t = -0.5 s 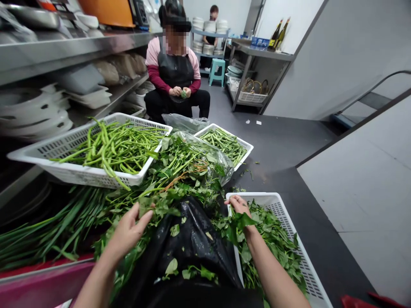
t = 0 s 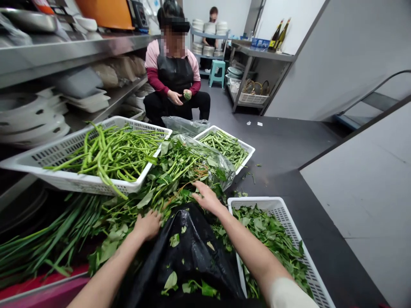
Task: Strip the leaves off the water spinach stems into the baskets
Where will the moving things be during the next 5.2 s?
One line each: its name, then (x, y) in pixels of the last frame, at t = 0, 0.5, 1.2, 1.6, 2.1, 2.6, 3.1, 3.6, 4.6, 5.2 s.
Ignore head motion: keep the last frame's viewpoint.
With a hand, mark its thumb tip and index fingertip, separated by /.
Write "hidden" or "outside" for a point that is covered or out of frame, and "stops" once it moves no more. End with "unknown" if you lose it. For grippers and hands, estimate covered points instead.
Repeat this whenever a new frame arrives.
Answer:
water spinach stem: hidden hidden (179, 183) (162, 154) (171, 176) (174, 182) (173, 175) (177, 184) (208, 210) (196, 222)
right hand: (193, 195)/(192, 185) (179, 177)/(180, 183) (196, 196)/(196, 189) (212, 195)/(212, 201) (184, 214)/(184, 215) (182, 240)/(176, 246) (179, 197)/(181, 199) (245, 205)/(248, 211) (211, 192)/(210, 193) (211, 176)/(207, 178)

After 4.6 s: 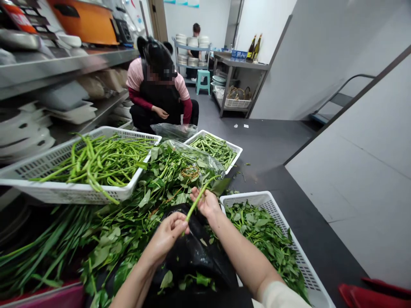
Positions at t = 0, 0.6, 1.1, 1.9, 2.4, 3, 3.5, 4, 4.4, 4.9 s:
water spinach stem: (195, 204) (186, 217) hidden hidden hidden hidden hidden hidden hidden hidden
water spinach stem: hidden hidden hidden (171, 175) (123, 137) (132, 162) (115, 171) (150, 180) (161, 189) (176, 198)
left hand: (192, 220)/(187, 224) (175, 250)/(166, 266) (119, 168)/(110, 165) (172, 183)/(168, 186) (136, 142)/(134, 146) (146, 165)/(144, 166) (134, 172)/(134, 174) (163, 183)/(163, 185) (172, 190)/(167, 197) (186, 200)/(174, 212)
right hand: (199, 189)/(198, 189) (199, 176)/(195, 178) (205, 236)/(206, 233) (200, 214)/(196, 214) (191, 194)/(190, 197) (175, 194)/(176, 202) (203, 197)/(206, 203) (171, 202)/(175, 206) (224, 211)/(229, 213) (187, 198)/(191, 203)

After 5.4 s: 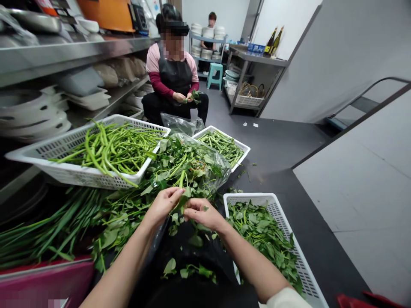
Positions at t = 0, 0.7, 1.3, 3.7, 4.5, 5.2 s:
water spinach stem: (181, 187) (190, 191) (193, 206) hidden hidden hidden
water spinach stem: hidden hidden hidden (183, 165) (158, 170) (175, 176)
left hand: (189, 190)/(186, 199) (187, 195)/(181, 207) (182, 212)/(181, 217) unknown
right hand: (183, 212)/(184, 218) (199, 191)/(197, 196) (177, 206)/(180, 209) (179, 170)/(180, 175) (188, 179)/(185, 183) (190, 190)/(193, 193)

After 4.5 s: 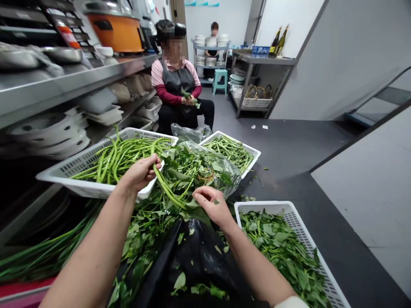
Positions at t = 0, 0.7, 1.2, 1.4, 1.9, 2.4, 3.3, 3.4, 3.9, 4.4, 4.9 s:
water spinach stem: (166, 186) (183, 190) (174, 185) (177, 186) (185, 193) (191, 196) (181, 192) (176, 194) (160, 161) hidden hidden
water spinach stem: hidden hidden hidden hidden hidden hidden hidden hidden hidden (182, 188) (172, 178)
left hand: (162, 155)/(159, 163) (168, 169)/(166, 174) (174, 176)/(169, 183) (181, 181)/(178, 184) (194, 193)/(190, 203) (185, 192)/(184, 202) (194, 200)/(194, 200) (191, 200)/(186, 211) (160, 216)/(158, 205) (146, 208)/(152, 206) (164, 176)/(166, 179)
right hand: (195, 195)/(193, 198) (198, 205)/(202, 207) (204, 189)/(205, 192) (196, 190)/(198, 198) (224, 214)/(226, 217) (201, 215)/(206, 222) (201, 218)/(202, 226) (202, 220)/(205, 228) (165, 176)/(168, 182) (180, 178)/(186, 183) (173, 186)/(183, 186)

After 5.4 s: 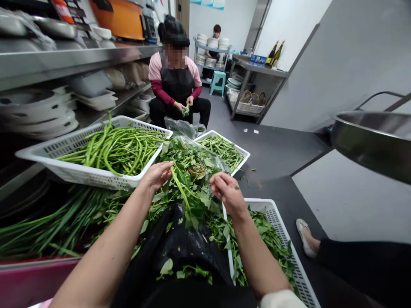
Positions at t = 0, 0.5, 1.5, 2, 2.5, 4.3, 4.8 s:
water spinach stem: (180, 188) (180, 190) (180, 177) (181, 177) (208, 190) (204, 190) (187, 202)
left hand: (177, 162)/(171, 164) (178, 165)/(172, 163) (181, 172)/(173, 171) (188, 175)/(180, 175) (210, 188)/(206, 187) (193, 209)/(194, 211) (176, 220)/(175, 231)
right hand: (208, 177)/(205, 183) (188, 197)/(185, 200) (196, 193)/(198, 198) (192, 194)/(197, 197) (215, 199)/(212, 204) unknown

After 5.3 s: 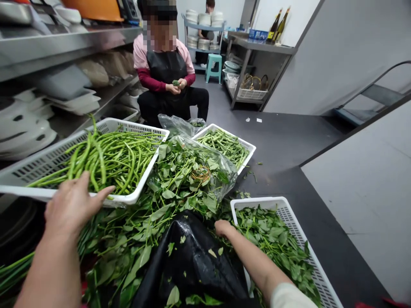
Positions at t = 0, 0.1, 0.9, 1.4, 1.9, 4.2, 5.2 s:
water spinach stem: hidden hidden (158, 196) (174, 208) (184, 202) (189, 201) (171, 245)
left hand: (116, 182)/(104, 180) (136, 169)/(130, 166) (165, 180)/(162, 181) (181, 209)/(180, 199) (153, 193)/(160, 187) (190, 209)/(189, 210) (179, 245)/(176, 241)
right hand: (206, 218)/(208, 218) (207, 212)/(208, 214) (197, 208)/(194, 211) (178, 227)/(183, 230) (200, 224)/(206, 231) (187, 230)/(187, 230) (189, 231)/(191, 227)

